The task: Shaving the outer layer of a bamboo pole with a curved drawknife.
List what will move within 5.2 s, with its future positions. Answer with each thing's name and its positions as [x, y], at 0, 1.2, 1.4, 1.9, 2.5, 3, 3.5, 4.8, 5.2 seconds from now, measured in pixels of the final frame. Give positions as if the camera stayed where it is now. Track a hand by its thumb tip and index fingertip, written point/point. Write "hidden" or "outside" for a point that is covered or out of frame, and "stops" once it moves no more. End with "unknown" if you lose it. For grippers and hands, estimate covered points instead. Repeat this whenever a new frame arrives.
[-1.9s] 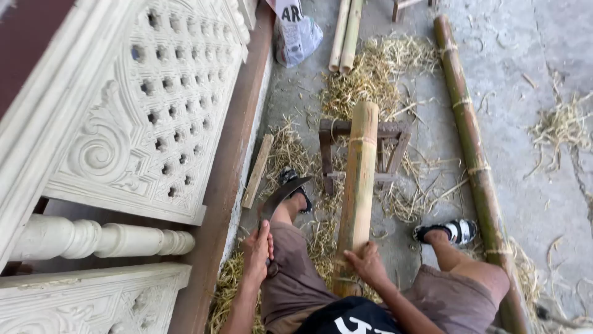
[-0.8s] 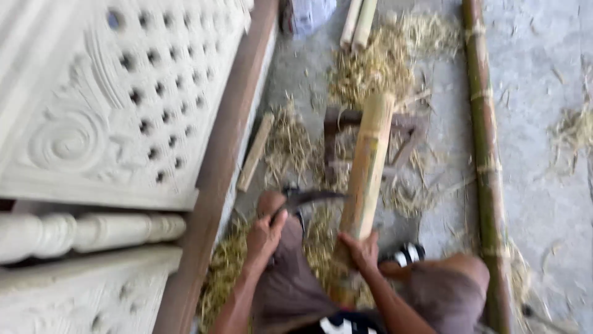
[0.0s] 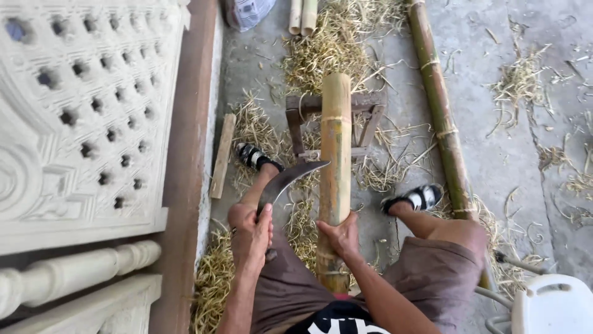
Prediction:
curved steel knife: [276, 186] [335, 89] [338, 106] [340, 115] [340, 106] [345, 180] [339, 180] [340, 218] [333, 198]
left hand: [265, 207]/[269, 214] [329, 91]/[314, 101] [331, 108]/[315, 117] [333, 119]/[317, 128] [336, 107]/[321, 118] [339, 180]/[322, 189] [331, 180]/[318, 192] [333, 220]/[315, 228] [324, 196]/[313, 208]
right hand: [317, 220]/[344, 213] [348, 97]/[355, 100] [351, 114]/[356, 118] [351, 125]/[364, 132] [357, 110]/[357, 118] [361, 188]/[369, 198] [354, 186]/[361, 191] [358, 225]/[370, 235] [352, 206]/[361, 213]

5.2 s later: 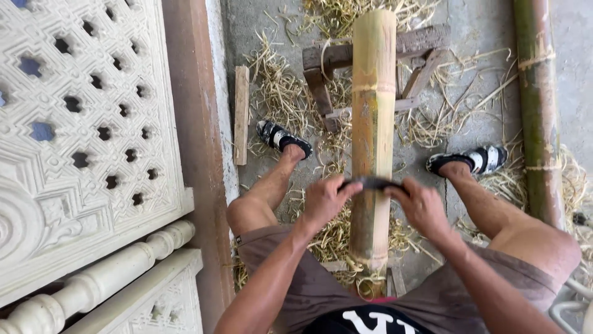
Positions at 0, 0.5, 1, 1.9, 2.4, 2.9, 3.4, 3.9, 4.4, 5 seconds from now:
curved steel knife: [369, 183] [371, 39] [377, 93] [366, 180] [363, 44] [365, 74] [363, 180] [368, 52] [374, 87] [369, 250]
left hand: [357, 187]/[343, 195] [362, 47]/[341, 59] [367, 102]/[347, 111] [354, 185]/[341, 191] [352, 53]/[336, 65] [356, 83]/[338, 93] [354, 184]/[337, 188] [356, 60]/[339, 73] [365, 97]/[346, 106] [366, 247]/[343, 248]
right hand: [392, 192]/[402, 198] [391, 48]/[406, 50] [396, 102]/[410, 105] [389, 190]/[399, 196] [383, 46]/[400, 53] [382, 83]/[400, 86] [388, 188]/[400, 196] [387, 53]/[396, 62] [391, 96]/[403, 101] [386, 261]/[395, 266]

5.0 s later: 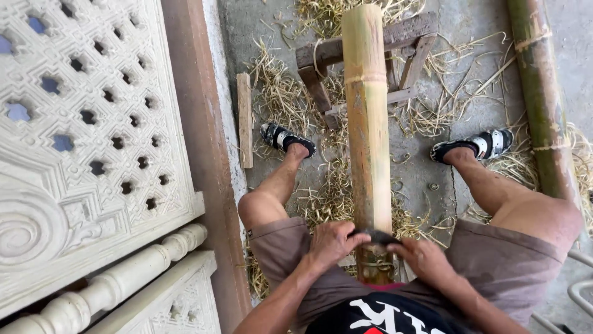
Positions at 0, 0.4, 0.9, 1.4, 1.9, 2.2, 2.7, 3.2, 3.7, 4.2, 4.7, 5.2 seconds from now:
curved steel knife: [373, 238] [371, 80] [379, 147] [362, 196] [296, 173] [313, 195] [330, 191] [331, 188] [275, 173] [326, 120] [357, 48] [365, 70]
small dark wooden sawhorse: [367, 67] [367, 67] [367, 67] [367, 67] [367, 67] [367, 67] [355, 72] [363, 75] stops
left hand: [369, 232]/[347, 236] [363, 88]/[345, 101] [371, 155]/[351, 163] [343, 219]/[327, 229] [312, 194]/[313, 197] [323, 208]/[324, 210] [337, 206]/[337, 209] [339, 201]/[339, 204] [290, 194]/[295, 195] [307, 142]/[308, 152] [345, 55]/[331, 73] [353, 79]/[335, 92]
right hand: [391, 248]/[401, 253] [388, 83]/[400, 90] [395, 153]/[410, 159] [414, 213]/[418, 216] [386, 149]/[405, 148] [401, 53]/[426, 27] [387, 55]/[396, 37] [344, 159]/[378, 144] [350, 165]/[385, 147] [385, 153]/[406, 146] [376, 56]/[380, 58] [383, 81]/[392, 86]

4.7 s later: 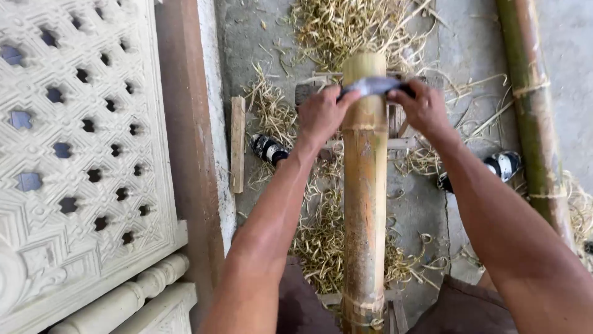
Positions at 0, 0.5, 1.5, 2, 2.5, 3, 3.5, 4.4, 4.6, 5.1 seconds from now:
curved steel knife: [371, 86] [377, 111] [369, 236] [380, 101] [381, 197] [372, 303] [386, 242] [387, 280] [377, 303] [381, 291]
left hand: [357, 95]/[340, 110] [364, 123]/[343, 132] [356, 249]/[335, 257] [366, 114]/[346, 125] [368, 211]/[346, 218] [372, 321]/[346, 318] [376, 259]/[352, 264] [380, 304]/[356, 304] [376, 324]/[353, 325] [376, 310]/[356, 315]
right hand: [391, 97]/[394, 96] [396, 123]/[405, 127] [397, 253]/[397, 247] [399, 112]/[402, 111] [397, 205]/[408, 207] [392, 303]/[401, 301] [403, 244]/[411, 241] [400, 280]/[408, 277] [395, 295]/[400, 290] [399, 290]/[403, 285]

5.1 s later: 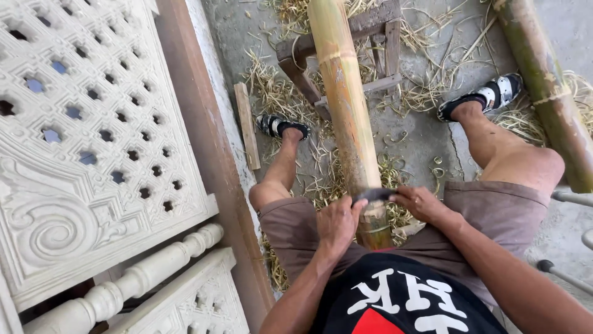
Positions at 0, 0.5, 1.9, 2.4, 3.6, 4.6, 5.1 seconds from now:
curved steel knife: [372, 195] [352, 136] [350, 132] [343, 135] [342, 109] [319, 37] [323, 45]
left hand: [363, 201]/[349, 211] [339, 144]/[329, 158] [341, 137]/[326, 148] [332, 141]/[322, 155] [333, 115]/[321, 127] [310, 47]/[302, 64] [316, 55]/[305, 72]
right hand: [391, 195]/[396, 194] [372, 136]/[381, 136] [377, 132]/[387, 142] [365, 135]/[378, 138] [363, 111]/[380, 116] [337, 33]/[352, 38] [341, 43]/[356, 44]

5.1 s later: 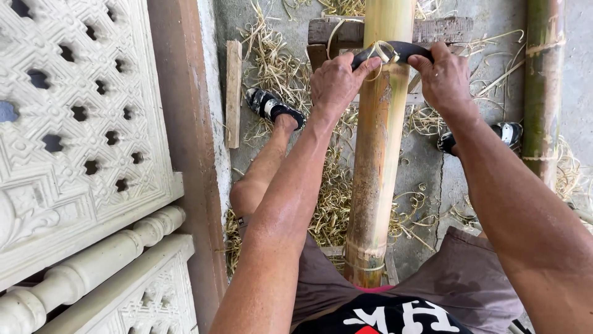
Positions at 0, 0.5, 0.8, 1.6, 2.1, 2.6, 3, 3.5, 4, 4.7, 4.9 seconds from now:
curved steel knife: [387, 51] [380, 153] [363, 244] [395, 56] [386, 174] [381, 187] [401, 69] [389, 184] [365, 258] [315, 213] [307, 226]
left hand: [378, 62]/[352, 77] [371, 162]/[347, 167] [358, 247]/[332, 245] [383, 67]/[358, 80] [376, 186]/[352, 190] [372, 196]/[346, 204] [388, 82]/[362, 94] [381, 198]/[356, 201] [366, 284]/[343, 273] [302, 237]/[300, 240] [299, 244]/[295, 250]
right hand: [412, 58]/[426, 64] [407, 160]/[418, 173] [386, 252]/[399, 261] [419, 62]/[425, 66] [407, 181]/[417, 193] [403, 196]/[409, 202] [420, 78]/[427, 84] [410, 190]/[416, 197] [381, 266]/[387, 265] [370, 235]/[396, 220] [370, 238]/[396, 220]

